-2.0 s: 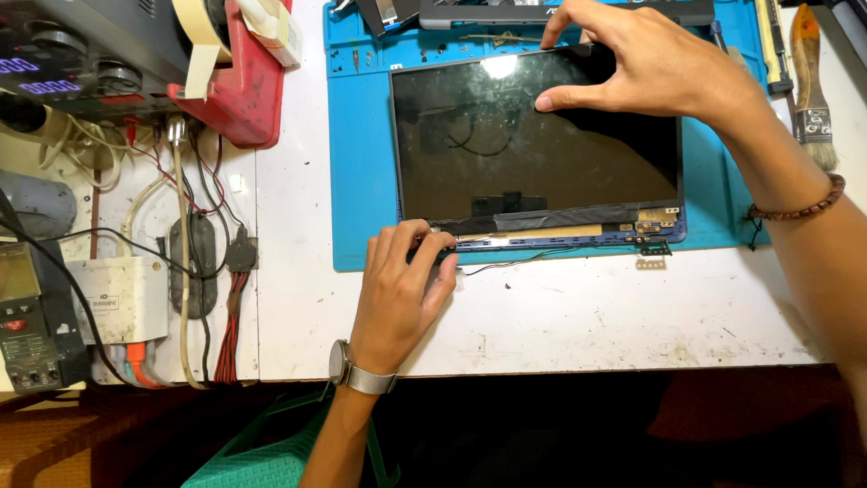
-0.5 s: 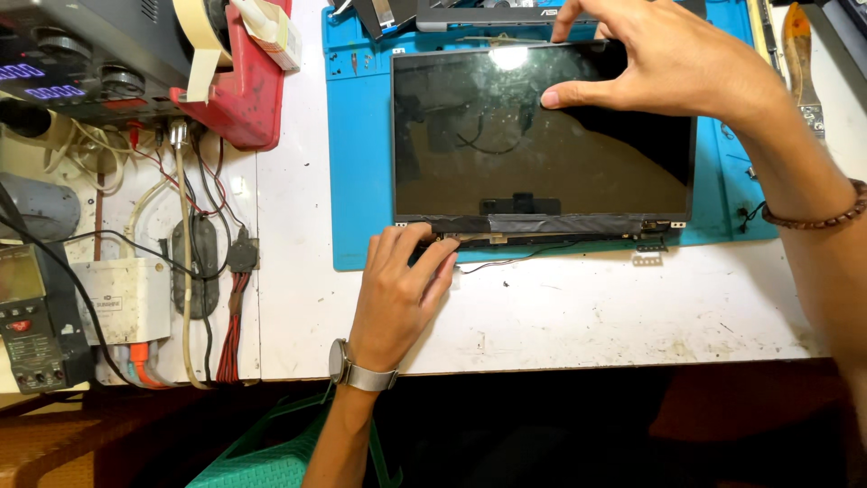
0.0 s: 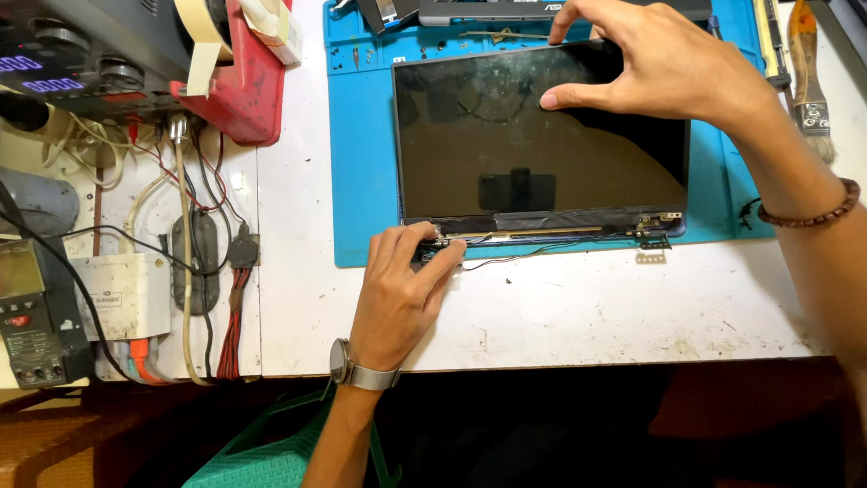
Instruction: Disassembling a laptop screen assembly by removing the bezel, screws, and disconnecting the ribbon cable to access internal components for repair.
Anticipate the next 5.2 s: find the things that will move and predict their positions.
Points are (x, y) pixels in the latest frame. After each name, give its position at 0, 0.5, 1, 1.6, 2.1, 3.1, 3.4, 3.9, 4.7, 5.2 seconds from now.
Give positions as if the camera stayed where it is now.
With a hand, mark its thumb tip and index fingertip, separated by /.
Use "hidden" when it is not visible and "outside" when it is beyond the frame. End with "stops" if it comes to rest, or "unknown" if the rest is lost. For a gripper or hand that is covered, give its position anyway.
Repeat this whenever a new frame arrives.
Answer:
left hand: (443, 261)/(458, 244) (452, 261)/(464, 242) (441, 261)/(482, 240) (444, 261)/(482, 237) (451, 261)/(481, 238) (455, 260)/(481, 236) (454, 258)/(482, 239) (452, 258)/(452, 225) (392, 262)/(421, 211) (381, 261)/(403, 207)
right hand: (549, 107)/(562, 44) (551, 112)/(563, 49) (551, 115)/(565, 52) (547, 128)/(557, 58) (549, 132)/(558, 63) (551, 133)/(551, 62) stops

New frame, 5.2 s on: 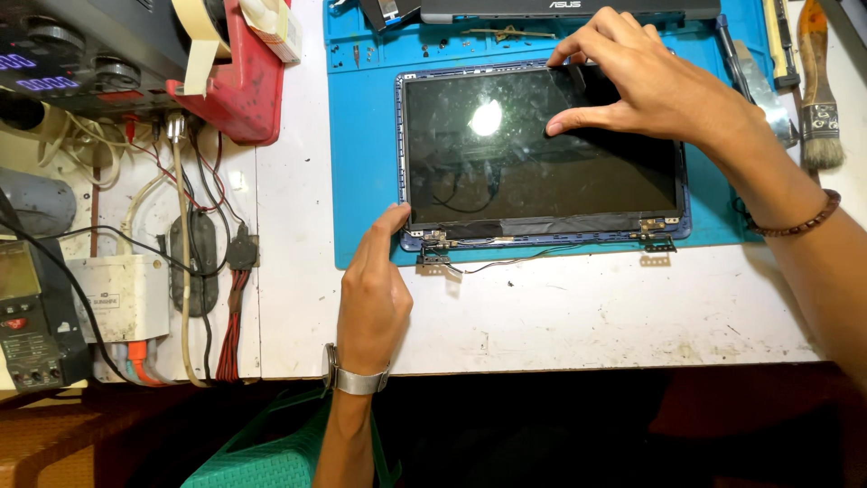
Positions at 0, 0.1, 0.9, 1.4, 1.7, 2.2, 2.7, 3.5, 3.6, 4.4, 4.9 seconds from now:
black screwdriver with blue cap: (734, 61) (734, 61) (734, 61) (734, 61) (734, 61) (734, 61) (765, 28) outside (814, 6) (702, 106) (703, 106)
left hand: (380, 263)/(403, 208) (377, 272)/(413, 214) (380, 284)/(429, 216) (393, 238)/(425, 212) (429, 152)/(475, 116) (331, 33)/(332, 35) (372, 51)/(361, 53) (372, 43)/(367, 45) (410, 52)/(406, 45) (507, 109)/(501, 95) (509, 111)/(504, 99)
right hand: (556, 133)/(555, 67) (555, 132)/(554, 65) (760, 140)/(676, 126) (715, 159)/(653, 110) (692, 147)/(640, 112) (718, 72)/(741, 42) (768, 35)/(759, 27) outside outside (725, 110)/(760, 95) (724, 107)/(763, 94)

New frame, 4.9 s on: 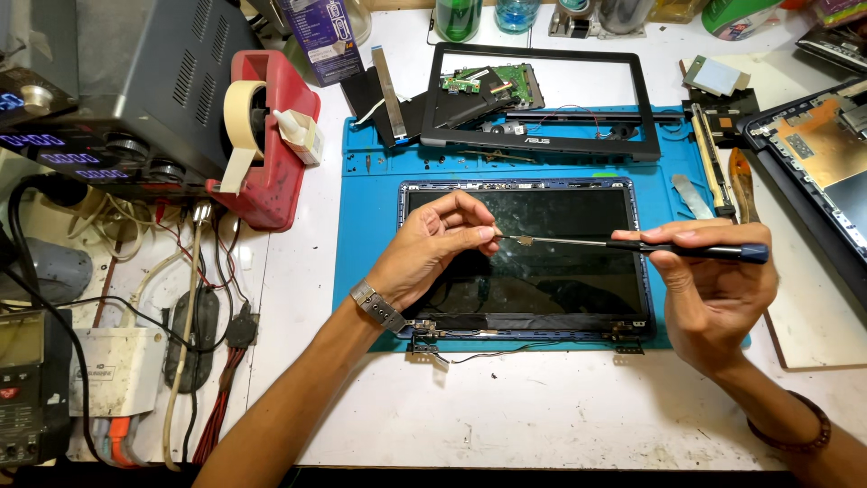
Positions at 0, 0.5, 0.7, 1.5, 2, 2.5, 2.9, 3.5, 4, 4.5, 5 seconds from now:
black screwdriver with blue cap: (643, 247) (641, 238) (714, 192) (707, 118) (708, 116) (710, 124) (703, 115) (715, 129) (712, 132) (713, 130) (716, 125)
left hand: (492, 234)/(488, 223) (496, 233)/(496, 217) (483, 215)/(493, 189) (479, 207)/(491, 198) (479, 207)/(490, 200) (479, 208)/(493, 203) stops
right hand: (660, 250)/(687, 245) (651, 242)/(707, 217) (730, 188)/outside (715, 112)/(775, 72) (727, 78)/(791, 55) (691, 96)/(792, 66) (703, 85)/(768, 52) (693, 93)/(801, 70) (731, 86)/(794, 75) (735, 92)/(776, 83) (733, 93)/(776, 84)

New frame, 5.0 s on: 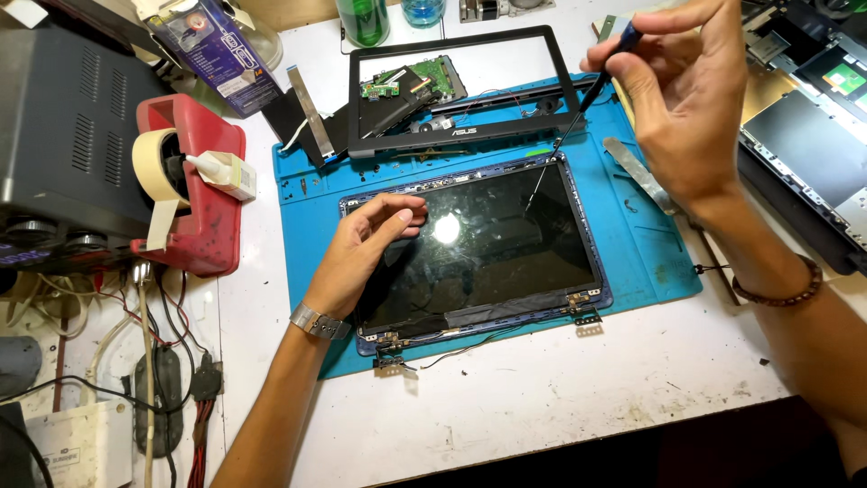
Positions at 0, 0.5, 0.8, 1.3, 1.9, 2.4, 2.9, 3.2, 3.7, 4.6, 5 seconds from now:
black screwdriver with blue cap: (597, 87) (590, 88) (589, 88) (587, 95) (534, 158) (534, 165) (521, 171) (526, 159) (526, 163) (537, 154) (534, 158)
left hand: (409, 213)/(425, 204) (368, 205)/(384, 198) (302, 180)/(303, 184) (310, 175)/(305, 182) (406, 218)/(397, 217) (417, 227)/(417, 220) (415, 226)/(419, 224) (418, 228)/(420, 227) (417, 227)/(418, 224) (412, 224)/(409, 218) (413, 224)/(408, 216)
right hand: (609, 52)/(642, 36) (594, 57)/(646, 22) (588, 61)/(645, 17) (584, 89)/(631, 45) (567, 138)/(630, 116) (557, 151)/(626, 125) (545, 148)/(604, 131) (546, 138)/(604, 118) (550, 141)/(604, 123) (571, 125)/(636, 106) (567, 131)/(629, 112)

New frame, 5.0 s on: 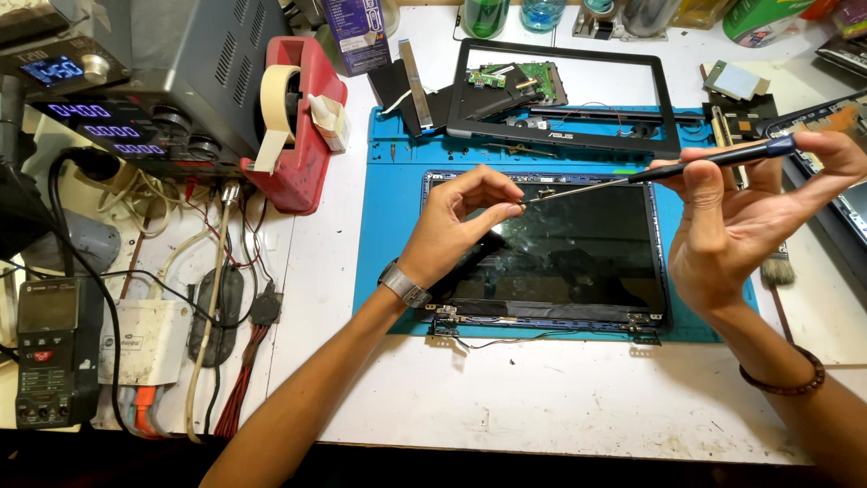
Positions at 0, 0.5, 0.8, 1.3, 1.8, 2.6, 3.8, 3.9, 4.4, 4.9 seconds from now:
black screwdriver with blue cap: (667, 171) (665, 177) (662, 173) (508, 120) (435, 111) (424, 118) (427, 113) (437, 117) (429, 116) (427, 114)
left hand: (519, 209)/(518, 200) (521, 212)/(519, 203) (519, 210)/(516, 199) (428, 181)/(418, 175) (433, 188)/(421, 176) (433, 188)/(420, 175) (404, 158)/(400, 163) (389, 148)/(391, 151) (403, 152)/(399, 147) (397, 150)/(392, 150)
right hand: (708, 152)/(789, 144) (698, 155)/(789, 154) (692, 158)/(772, 149) (521, 102)/(568, 66) (442, 100)/(453, 58) (431, 103)/(437, 64) (430, 91)/(445, 59) (437, 84)/(454, 61) (435, 92)/(443, 67) (429, 90)/(444, 65)

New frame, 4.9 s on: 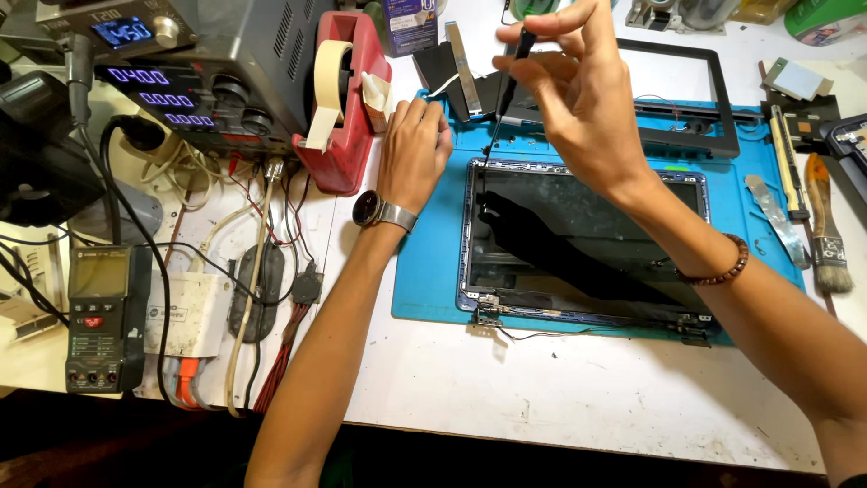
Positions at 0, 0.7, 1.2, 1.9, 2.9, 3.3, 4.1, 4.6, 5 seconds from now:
black screwdriver with blue cap: (509, 89) (511, 101) (590, 87) (608, 76) (522, 252) (505, 260) (493, 315) (506, 276) (503, 283)
left hand: (446, 131)/(443, 130) (467, 145)/(470, 140) (498, 151)/(492, 141) (495, 140)/(488, 126) (511, 197)/(479, 195) (510, 199)/(478, 196) (458, 135)/(458, 129) (442, 131)/(445, 122) (454, 129)/(450, 126)
right hand: (512, 64)/(537, 36) (508, 91)/(536, 58) (610, 74)/(691, 48) (652, 63)/(819, 30) (531, 256)/(561, 225) (510, 272)/(539, 240) (482, 354)/(508, 335) (495, 294)/(529, 268) (485, 308)/(526, 269)

